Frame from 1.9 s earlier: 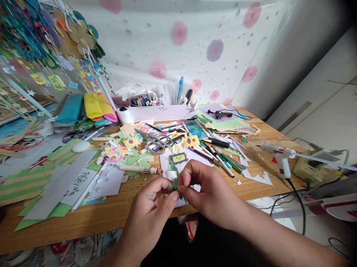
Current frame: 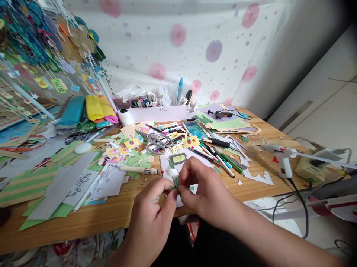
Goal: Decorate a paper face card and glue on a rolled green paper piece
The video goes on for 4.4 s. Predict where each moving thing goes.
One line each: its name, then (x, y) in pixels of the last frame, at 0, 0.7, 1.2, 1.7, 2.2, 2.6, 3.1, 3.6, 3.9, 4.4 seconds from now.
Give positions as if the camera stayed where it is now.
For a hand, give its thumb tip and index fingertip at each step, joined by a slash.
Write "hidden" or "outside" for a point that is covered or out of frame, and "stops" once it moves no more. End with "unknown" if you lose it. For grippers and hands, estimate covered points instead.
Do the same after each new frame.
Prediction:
green rolled paper craft: (176, 185) (173, 189) (177, 195) (175, 188) (178, 190) (185, 192) (206, 219) (204, 227) (205, 226) (201, 219)
left hand: (173, 188)/(177, 200) (170, 193)/(176, 206) (172, 193)/(174, 208) (172, 194)/(178, 200) (173, 189)/(176, 202) (181, 190)/(181, 199) (202, 203)/(199, 210) (203, 207)/(200, 217) (200, 215)/(199, 222) (191, 208)/(192, 224)
right hand: (182, 190)/(183, 184) (187, 192)/(181, 194) (183, 191)/(186, 190) (183, 192)/(182, 192) (183, 189)/(186, 187) (195, 202)/(184, 208) (209, 213)/(211, 222) (211, 220)/(207, 232) (213, 224)/(219, 234) (206, 215)/(205, 222)

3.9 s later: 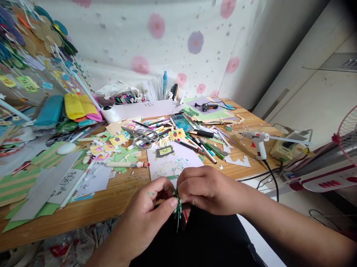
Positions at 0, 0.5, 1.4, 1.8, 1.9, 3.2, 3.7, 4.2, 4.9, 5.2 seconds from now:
green rolled paper craft: (178, 204) (174, 199) (166, 187) (166, 188) (166, 185) (162, 183) (148, 174) (133, 176) (131, 171) (131, 167)
left hand: (175, 196)/(175, 202) (167, 191)/(166, 203) (158, 188)/(162, 198) (159, 188)/(162, 197) (160, 186)/(163, 194) (154, 186)/(160, 190) (141, 182)/(147, 195) (125, 180)/(131, 184) (126, 177)/(130, 180) (129, 170)/(133, 171)
right hand: (182, 200)/(187, 208) (178, 194)/(177, 200) (174, 190)/(165, 181) (174, 187)/(170, 178) (176, 186)/(171, 185) (172, 186)/(168, 190) (159, 184)/(157, 188) (140, 180)/(139, 177) (131, 172)/(135, 169) (136, 171)/(135, 173)

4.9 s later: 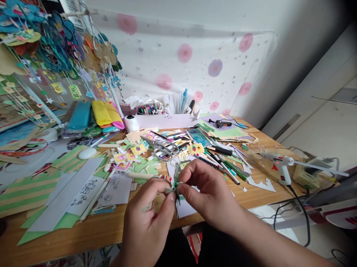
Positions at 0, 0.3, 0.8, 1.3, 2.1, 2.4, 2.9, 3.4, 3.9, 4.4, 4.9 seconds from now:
green rolled paper craft: (176, 186) (175, 182) (177, 178) (178, 180) (173, 178) (174, 178) (181, 182) (194, 197) (219, 214) (233, 220) (233, 221)
left hand: (168, 192)/(175, 196) (171, 185)/(175, 187) (171, 181)/(176, 188) (173, 182)/(178, 187) (168, 182)/(173, 188) (168, 182)/(174, 189) (173, 183)/(178, 186) (178, 181)/(174, 165) (225, 216)/(213, 206) (227, 219)/(222, 213) (228, 223)/(218, 213)
right hand: (179, 188)/(185, 185) (182, 186)/(185, 189) (185, 183)/(192, 185) (185, 184)/(191, 185) (179, 185)/(186, 188) (181, 185)/(188, 187) (187, 182)/(196, 183) (208, 186)/(210, 179) (243, 188)/(232, 184) (266, 216)/(268, 224) (264, 232)/(255, 208)

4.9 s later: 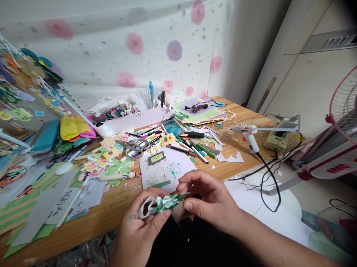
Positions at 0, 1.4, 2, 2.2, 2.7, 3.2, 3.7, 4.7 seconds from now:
green rolled paper craft: (164, 203) (149, 202) (153, 193) (154, 186) (154, 187) (142, 193) (140, 197) (141, 201)
small green paper strip: (160, 184) (150, 190) (157, 173) (167, 162) (155, 169) (137, 179) stops
left hand: (167, 205)/(162, 198) (146, 203)/(150, 203) (154, 195)/(157, 190) (152, 184)/(155, 185) (150, 187)/(152, 191) (146, 195)/(152, 198) (145, 198)/(150, 200) (146, 196)/(152, 193)
right hand: (181, 207)/(181, 187) (156, 187)/(151, 191) (155, 171)/(163, 176) (165, 159)/(168, 164) (155, 169)/(153, 165) (150, 183)/(142, 185) (147, 185)/(141, 186) (143, 186)/(136, 180)

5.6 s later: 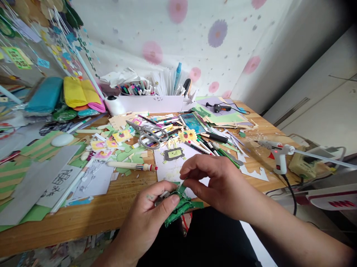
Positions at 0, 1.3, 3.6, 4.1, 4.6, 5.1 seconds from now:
green rolled paper craft: (178, 205) (176, 197) (162, 137) (154, 130) (154, 133) (154, 134)
white hot glue gun: (279, 152) (279, 152) (248, 128) (198, 131) (193, 139) (193, 131)
left hand: (177, 195)/(181, 199) (171, 190)/(171, 184) (159, 137)/(156, 140) (148, 135)/(150, 136) (151, 136)/(153, 138) (149, 134)/(150, 137)
right hand: (189, 185)/(183, 184) (207, 173)/(203, 170) (235, 136)/(233, 135) (185, 140)/(186, 142) (180, 148)/(182, 149) (183, 142)/(186, 147)

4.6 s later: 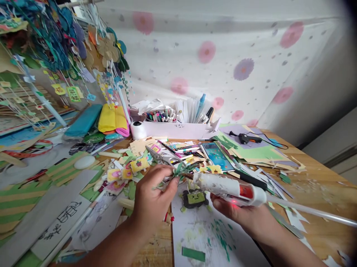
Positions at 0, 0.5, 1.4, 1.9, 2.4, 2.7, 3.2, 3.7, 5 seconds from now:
white hot glue gun: (230, 190) (237, 181) (231, 191) (227, 192) (225, 192) (225, 192) (227, 193) (225, 193) hidden
right hand: (212, 201)/(214, 202) (220, 197)/(221, 203) (211, 199)/(216, 206) (211, 200)/(223, 205) (210, 199)/(223, 205) (212, 200)/(222, 204) (212, 197)/(225, 204) (213, 197)/(226, 206) unknown

